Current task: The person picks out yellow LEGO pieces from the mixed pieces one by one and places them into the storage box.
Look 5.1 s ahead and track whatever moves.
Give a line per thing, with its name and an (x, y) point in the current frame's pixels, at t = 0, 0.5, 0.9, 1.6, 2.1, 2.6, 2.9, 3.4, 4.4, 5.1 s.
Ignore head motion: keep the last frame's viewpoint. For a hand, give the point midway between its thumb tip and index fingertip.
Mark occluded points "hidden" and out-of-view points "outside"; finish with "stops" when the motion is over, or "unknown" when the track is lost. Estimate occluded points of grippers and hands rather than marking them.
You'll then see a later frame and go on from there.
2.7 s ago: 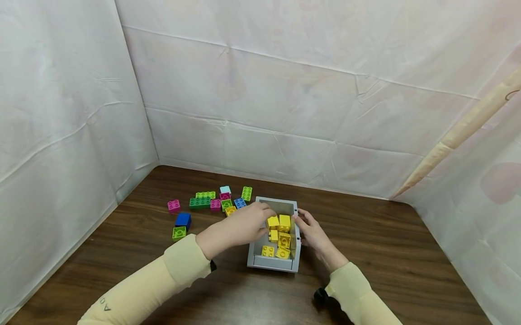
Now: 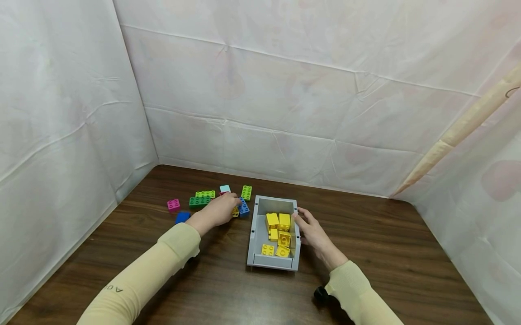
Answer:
yellow square LEGO brick: (235, 212) (234, 210) hidden hidden (261, 209) (270, 217) (272, 223) (270, 229) (270, 234) (271, 236)
left hand: (235, 212) (234, 211) (238, 211) (253, 211) (264, 212) (273, 220) (273, 226) (271, 233) (268, 238) (268, 238)
right hand: (294, 212) (294, 212) (294, 212) (294, 212) (294, 212) (294, 212) (294, 212) (294, 212) (294, 212) (301, 205)

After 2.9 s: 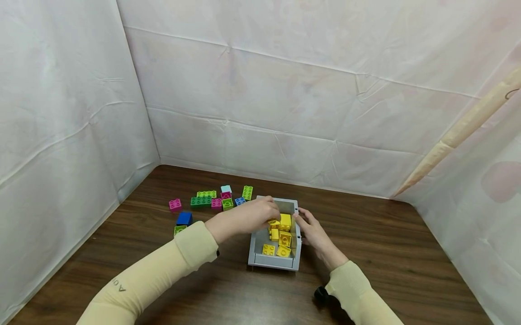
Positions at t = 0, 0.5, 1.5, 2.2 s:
yellow square LEGO brick: (274, 223) (271, 228) (272, 234) (272, 236)
left hand: (274, 226) (272, 233) (269, 237) (269, 238)

